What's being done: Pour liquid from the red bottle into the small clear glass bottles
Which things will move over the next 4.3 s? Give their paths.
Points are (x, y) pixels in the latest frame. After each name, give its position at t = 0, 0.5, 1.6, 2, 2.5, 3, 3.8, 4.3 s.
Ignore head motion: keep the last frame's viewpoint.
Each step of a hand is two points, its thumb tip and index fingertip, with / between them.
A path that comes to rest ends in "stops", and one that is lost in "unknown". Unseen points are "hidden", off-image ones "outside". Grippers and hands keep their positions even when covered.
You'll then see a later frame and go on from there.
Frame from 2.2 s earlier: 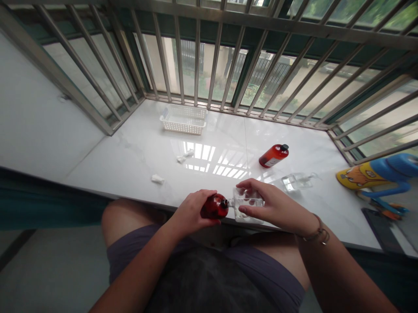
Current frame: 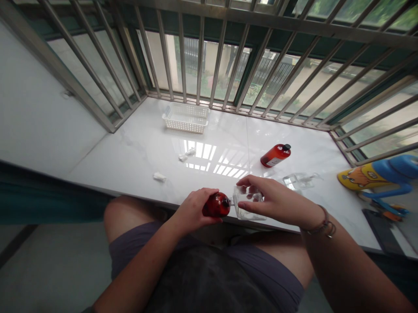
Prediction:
red plastic bottle: (217, 205) (216, 205) (194, 201) (195, 197) (229, 204) (235, 205) (236, 201) (237, 201)
square clear glass bottle: (250, 203) (250, 205) (282, 203) (288, 194) (293, 184) (293, 181) (292, 183) (290, 183)
left hand: (221, 224)/(220, 192) (220, 224)/(219, 192) (202, 215)/(192, 185) (206, 211)/(194, 179) (242, 226)/(228, 183) (249, 230)/(233, 184) stops
right hand: (238, 204)/(238, 190) (242, 205)/(238, 190) (306, 198)/(285, 191) (311, 186)/(285, 182) (326, 176)/(299, 162) (314, 180)/(296, 157) (301, 183)/(295, 156) (294, 186)/(296, 156)

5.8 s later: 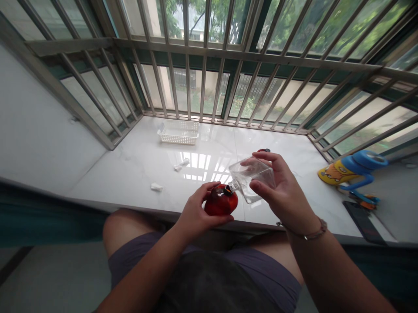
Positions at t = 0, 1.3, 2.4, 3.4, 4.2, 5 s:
right hand: (246, 182)/(254, 158) (245, 185)/(252, 159) (241, 187)/(249, 161) (241, 189)/(248, 162) (239, 192)/(245, 164) (238, 193)/(243, 165)

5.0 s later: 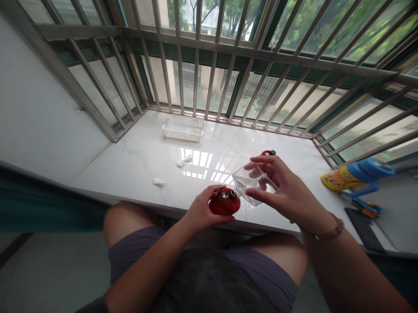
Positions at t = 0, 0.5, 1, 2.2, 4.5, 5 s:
red plastic bottle: (224, 203) (224, 202) (226, 202) (223, 200) (205, 179) (205, 179)
square clear glass bottle: (253, 183) (252, 183) (251, 183) (252, 186) (291, 196) (291, 196)
right hand: (247, 192)/(252, 164) (246, 192)/(250, 164) (244, 192)/(249, 164) (266, 177)/(252, 174) (278, 208)/(299, 199) (263, 192)/(259, 185)

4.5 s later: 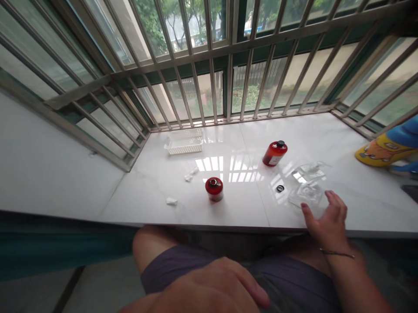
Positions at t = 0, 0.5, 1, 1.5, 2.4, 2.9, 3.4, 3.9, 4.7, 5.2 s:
red plastic bottle: (214, 189) (214, 189) (214, 189) (214, 187) (222, 191) (222, 191) (222, 191) (222, 191) (221, 192) (227, 191)
black bottle cap: (280, 189) (280, 189) (265, 190) (250, 191) (221, 187) (220, 188) (220, 188) (221, 187) (221, 189) (228, 185)
right hand: (303, 205)/(327, 191) (280, 190)/(275, 182) (285, 188)/(278, 190) (250, 197)/(249, 193) (224, 193)/(222, 185) (224, 195)/(226, 183) (223, 196)/(223, 182) (223, 196)/(225, 184) (222, 200)/(228, 179) (295, 194)/(311, 177)

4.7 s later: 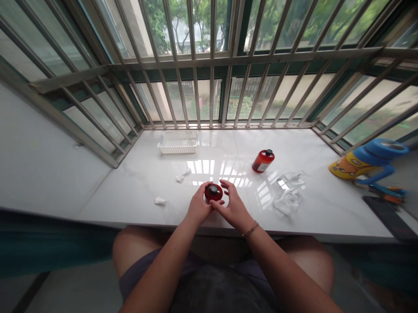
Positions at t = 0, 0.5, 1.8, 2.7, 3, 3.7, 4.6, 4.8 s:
red plastic bottle: (213, 194) (218, 194) (243, 175) stops
square clear glass bottle: (287, 203) (290, 199) (217, 208) stops
black bottle cap: (213, 190) (220, 187) (246, 167) stops
white pump cap: (187, 172) (187, 172) (187, 171) (213, 193) (216, 196) (217, 201) stops
left hand: (222, 203)/(212, 184) (223, 204)/(215, 187) (186, 174)/(187, 172) (215, 198)/(212, 186) (218, 201)/(214, 197) (218, 214)/(214, 195) stops
right hand: (213, 202)/(220, 181) (280, 200)/(294, 185) (219, 218)/(223, 193) (233, 221)/(236, 202) (235, 223)/(236, 204) (218, 208)/(219, 195) (221, 214)/(221, 201) (221, 215)/(221, 199)

